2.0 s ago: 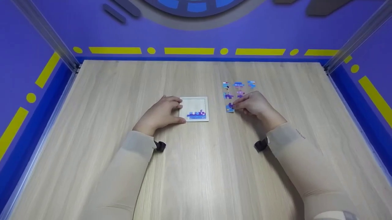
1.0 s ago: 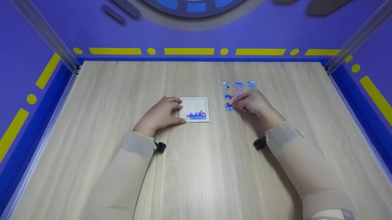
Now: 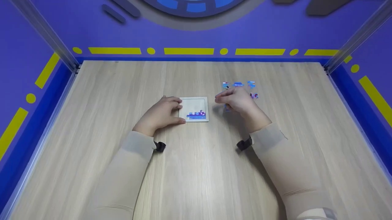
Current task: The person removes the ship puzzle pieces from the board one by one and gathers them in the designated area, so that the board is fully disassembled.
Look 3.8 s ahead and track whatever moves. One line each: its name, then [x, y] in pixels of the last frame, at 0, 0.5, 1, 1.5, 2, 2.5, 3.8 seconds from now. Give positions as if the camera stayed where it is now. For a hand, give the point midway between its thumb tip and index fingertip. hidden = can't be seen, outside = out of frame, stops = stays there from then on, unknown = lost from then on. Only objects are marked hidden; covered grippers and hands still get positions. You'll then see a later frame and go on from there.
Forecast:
right hand: [217, 101] [200, 103] [194, 111] [197, 116] [198, 119] stops

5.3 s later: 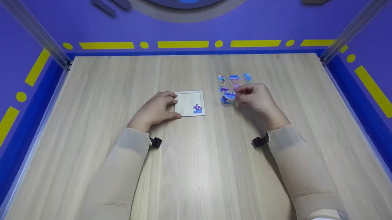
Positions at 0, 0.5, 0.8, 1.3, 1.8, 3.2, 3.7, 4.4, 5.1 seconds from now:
wide blue ship-hull puzzle piece: [230, 95] [235, 95] [237, 96] [238, 99] stops
right hand: [238, 98] [242, 98] [244, 99] [246, 100] [247, 100] [203, 104] [199, 110] stops

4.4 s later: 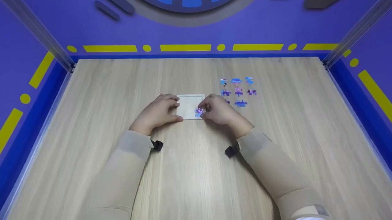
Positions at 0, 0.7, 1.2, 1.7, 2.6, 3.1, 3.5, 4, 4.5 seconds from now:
corner puzzle piece with pink lifebuoy: [199, 112] [199, 112] [197, 112] [198, 107] [221, 102] [249, 95] [257, 94] [254, 100] [254, 102]
right hand: [202, 114] [203, 113] [202, 112] [203, 107] [225, 102] [252, 94] [261, 95] [258, 101] [260, 102]

